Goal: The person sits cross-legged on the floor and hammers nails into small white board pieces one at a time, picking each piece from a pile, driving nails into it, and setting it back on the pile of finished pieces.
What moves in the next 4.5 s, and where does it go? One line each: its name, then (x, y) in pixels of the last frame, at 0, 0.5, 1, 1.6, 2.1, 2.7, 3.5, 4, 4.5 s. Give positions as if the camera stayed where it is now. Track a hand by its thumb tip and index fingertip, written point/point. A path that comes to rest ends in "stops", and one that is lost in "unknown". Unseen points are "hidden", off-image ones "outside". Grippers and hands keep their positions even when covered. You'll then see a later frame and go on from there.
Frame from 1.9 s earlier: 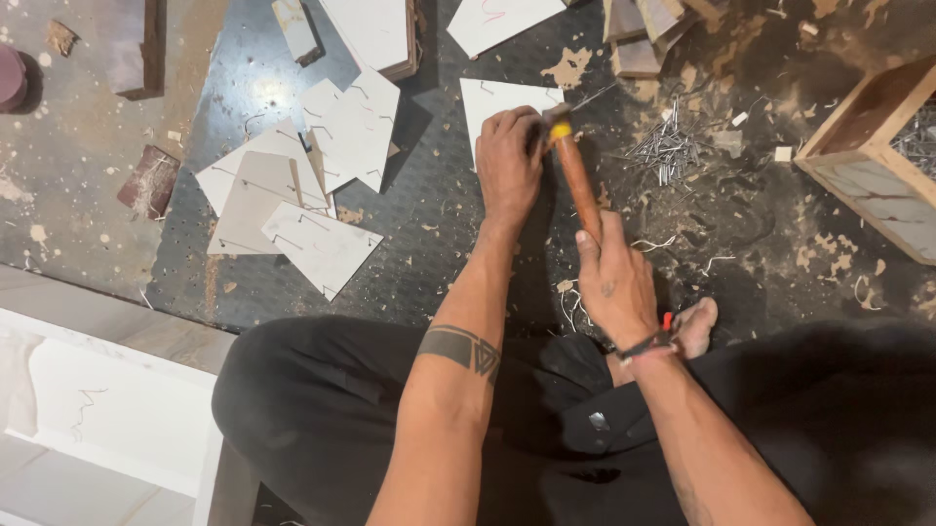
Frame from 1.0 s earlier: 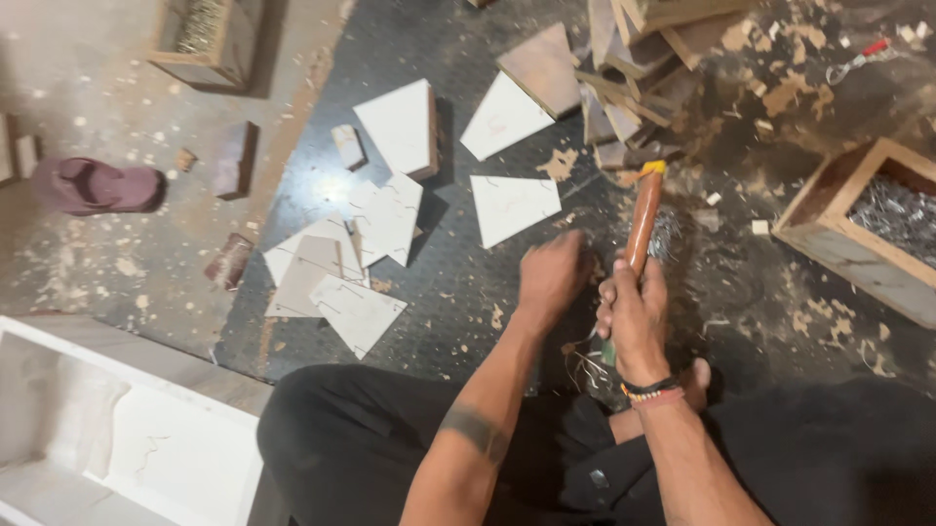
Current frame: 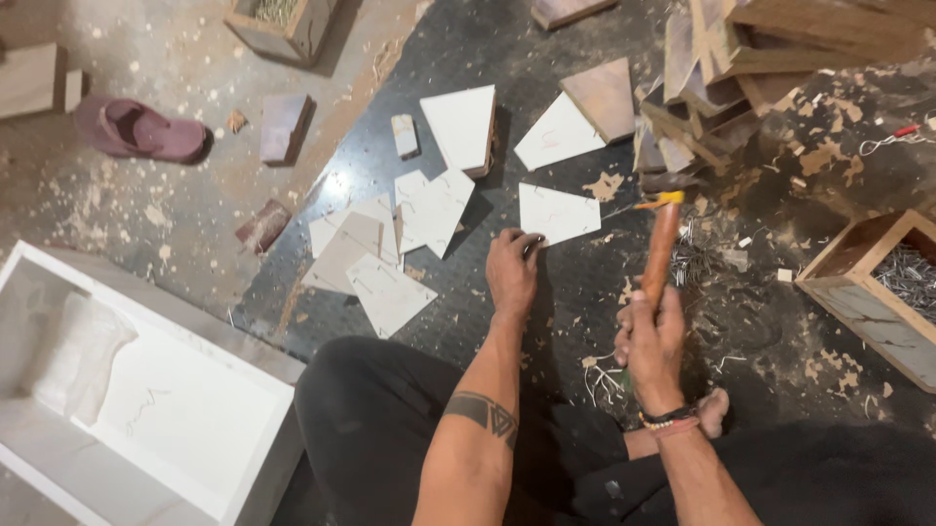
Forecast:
hammer with wooden handle and yellow band: (658, 263) (585, 283) (596, 276) (629, 273) (663, 269) (643, 255) (366, 156) (528, 139) (531, 153)
white trapezoid board piece: (556, 213) (556, 213) (556, 213) (556, 213) (441, 174) (422, 212) stops
left hand: (540, 244)/(538, 236) (542, 247)/(540, 239) (544, 247)/(542, 240) (545, 242)/(541, 235) (461, 203)/(455, 200) (560, 203)/(561, 202) (343, 162)/(370, 139) (515, 114)/(520, 89) (520, 143)/(529, 141)
right hand: (636, 293)/(636, 290) (591, 322)/(601, 299) (599, 315)/(602, 297) (625, 299)/(615, 298) (653, 285)/(638, 283) (630, 281)/(618, 276) (435, 206)/(415, 153) (537, 150)/(513, 109) (560, 177)/(534, 145)

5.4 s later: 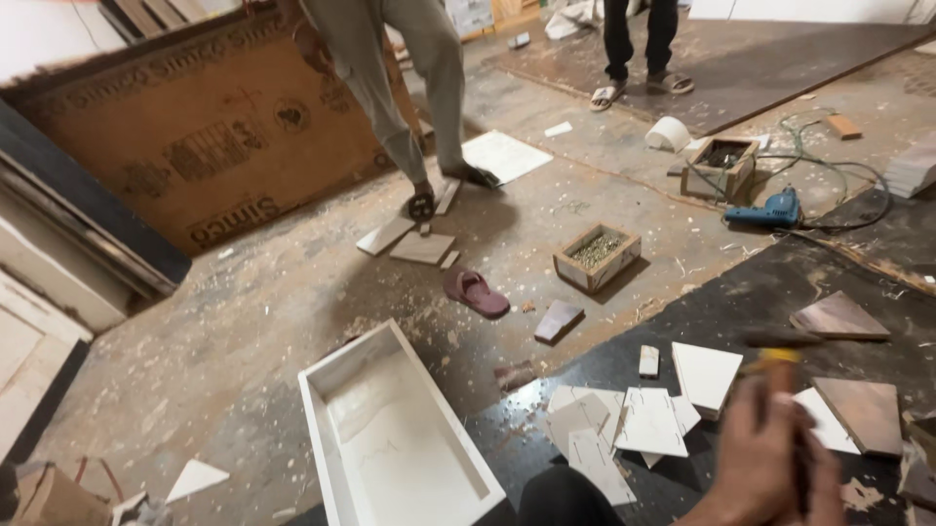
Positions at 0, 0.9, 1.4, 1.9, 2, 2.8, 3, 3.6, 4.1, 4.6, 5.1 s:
hammer with wooden handle and yellow band: (785, 409) (714, 397) (697, 402) (699, 407) (699, 408) (802, 450) (767, 442) (797, 504) (814, 507) (809, 509) outside
left hand: (781, 393)/(780, 377) (718, 398)/(713, 381) (700, 400)/(710, 389) (702, 408)/(708, 393) (703, 408)/(709, 393) (817, 441)/(805, 414) (773, 427)/(764, 405) (801, 473)/(800, 452) (820, 490)/(830, 476) (819, 490)/(823, 472) (831, 517)/(834, 503)
right hand: (784, 436)/(780, 402) (725, 458)/(735, 412) (711, 464)/(720, 416) (708, 474)/(720, 422) (709, 474)/(719, 422) (798, 502)/(824, 456) (796, 499)/(799, 440) outside outside outside outside

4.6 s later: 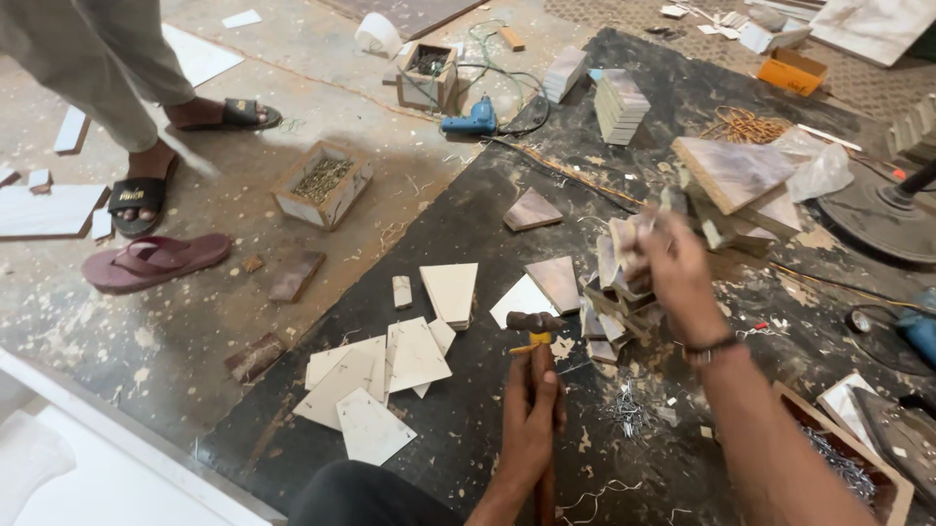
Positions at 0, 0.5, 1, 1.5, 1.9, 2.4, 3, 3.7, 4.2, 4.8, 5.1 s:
hammer with wooden handle and yellow band: (544, 387) (552, 399) (628, 428) (676, 427) (704, 428) (633, 427) (592, 438) (611, 430) (604, 451) (646, 417) (659, 418)
white trapezoid board piece with red mark: (522, 302) (522, 302) (521, 303) (535, 356) (526, 371) stops
left hand: (549, 371)/(548, 352) (556, 383)/(555, 369) (526, 353)/(521, 320) (512, 387)/(515, 366) (565, 430)/(572, 411) (562, 436)/(552, 425) (545, 386)/(545, 378) (548, 395)/(546, 388) (550, 396)/(546, 389) (576, 410)/(579, 395) (593, 413)/(595, 407)
right hand: (645, 234)/(644, 213) (570, 467)/(561, 449) (616, 457)/(603, 458) (652, 451)/(643, 443) (682, 458)/(669, 448) (623, 450)/(607, 448) (592, 467)/(576, 471) (606, 473)/(601, 474) (599, 490)/(596, 497) (636, 455)/(620, 455) (648, 449)/(629, 448)

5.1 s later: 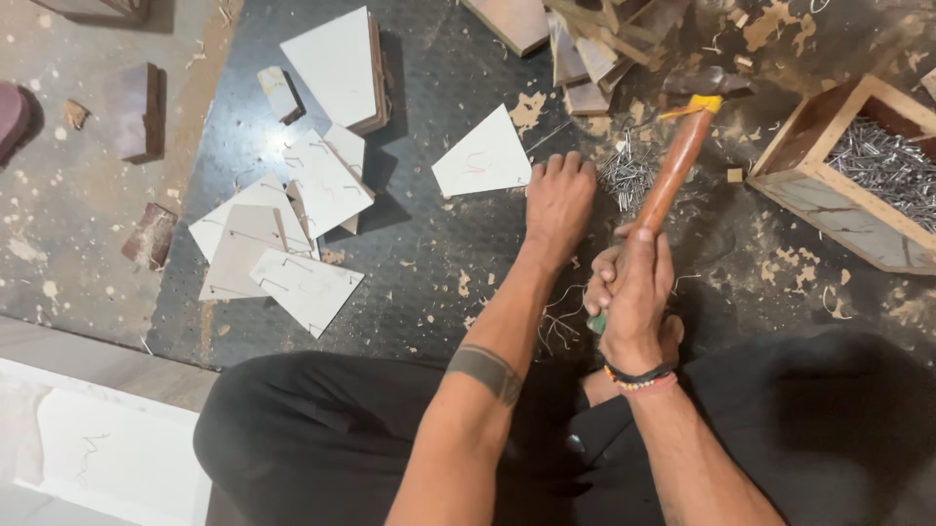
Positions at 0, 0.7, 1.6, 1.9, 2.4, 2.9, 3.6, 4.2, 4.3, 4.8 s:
hammer with wooden handle and yellow band: (664, 187) (591, 203) (544, 243) (534, 230) (650, 183) (680, 178) (611, 184) (561, 178) (549, 175) (551, 162)
left hand: (583, 184)/(586, 176) (471, 187)/(467, 175) (472, 188)/(465, 177) (472, 190)/(467, 182) (555, 209)/(557, 185) (606, 206)/(607, 187) (487, 114)/(485, 102) (493, 120)/(493, 102) (494, 120)/(493, 95) (493, 121)/(489, 93)
right hand: (646, 233)/(622, 233) (582, 247)/(568, 251) (537, 286)/(543, 281) (540, 268)/(549, 281) (630, 231)/(610, 237) (647, 227)/(626, 232) (595, 237)/(582, 243) (555, 226)/(555, 224) (549, 220)/(555, 214) (559, 205)/(555, 215)

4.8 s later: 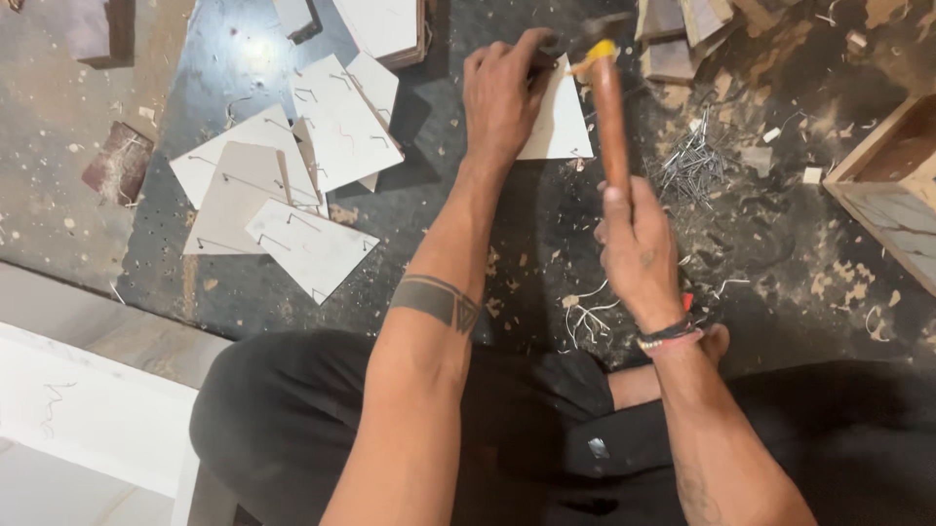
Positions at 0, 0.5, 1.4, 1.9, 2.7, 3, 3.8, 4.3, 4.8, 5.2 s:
hammer with wooden handle and yellow band: (613, 134) (788, 151) (707, 154) (640, 160) (555, 168) (603, 156) (672, 139) (670, 137) (702, 127) (755, 134)
white trapezoid board piece with red mark: (553, 117) (553, 117) (553, 117) (553, 117) (553, 117) (541, 127) (244, 103) (265, 78) stops
plain white trapezoid board piece: (380, 22) (380, 22) (380, 22) (380, 22) (380, 22) (380, 22) (380, 22) outside (598, 87) (619, 132)
pair of stacked white board pieces: hidden hidden hidden hidden hidden hidden hidden outside (538, 42) (545, 68)
left hand: (545, 71)/(548, 35) (647, 179)/(660, 165) (513, 80)/(511, 56) (482, 112)/(483, 98) (491, 113)/(470, 89) (494, 102)/(481, 75) (345, 100)/(292, 68) (410, 33)/outside (510, 129)/(501, 73) (531, 163)/(539, 102)
right hand: (616, 187)/(604, 196) (729, 213)/(707, 201) (664, 216)/(653, 213) (611, 222)/(606, 217) (566, 212)/(572, 209) (597, 215)/(587, 214) (642, 195)/(626, 192) (634, 198)/(620, 190) (656, 196)/(638, 185) (699, 199)/(679, 189)

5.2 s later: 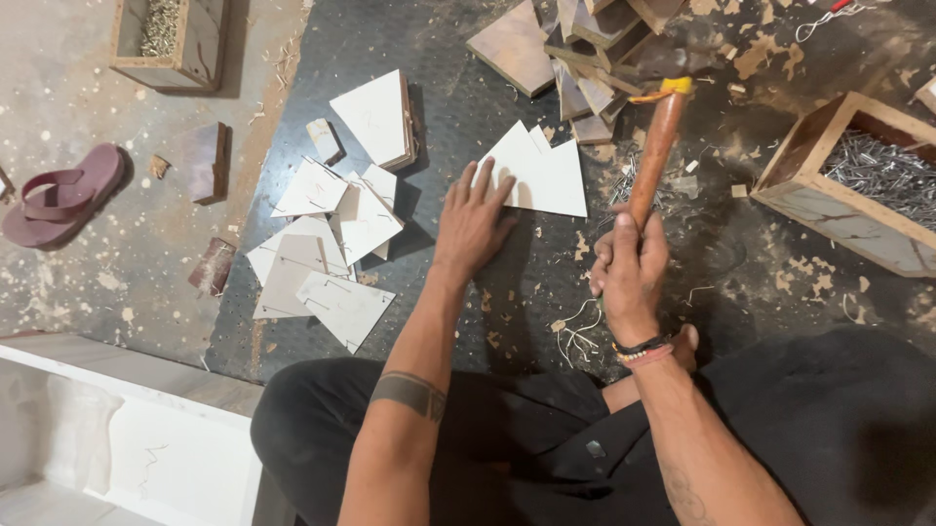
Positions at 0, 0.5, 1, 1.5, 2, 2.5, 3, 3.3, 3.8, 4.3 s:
hammer with wooden handle and yellow band: (651, 164) (665, 164) (673, 166) (691, 173) (655, 178) (606, 203) (591, 203) (589, 212) (592, 207) (637, 187)
plain white trapezoid board piece: (548, 180) (537, 203) (533, 204) (521, 198) stops
pair of stacked white board pieces: (513, 153) (508, 165) (490, 156) (491, 148) stops
left hand: (512, 222)/(506, 176) (517, 249)/(510, 213) (502, 238)/(495, 207) (581, 218)/(578, 218) (566, 219)/(552, 217) (533, 185)/(528, 173) (543, 171)/(540, 161) (545, 175)/(542, 165) (546, 173)/(542, 163) (564, 209)/(561, 184)
right hand: (624, 218)/(613, 214) (637, 217)/(624, 212) (646, 215)/(632, 211) (659, 224)/(646, 220) (633, 229)/(621, 225) (597, 243)/(587, 245) (581, 247)/(579, 250) (585, 261)/(593, 259) (584, 254)/(592, 255) (624, 235)/(613, 240)

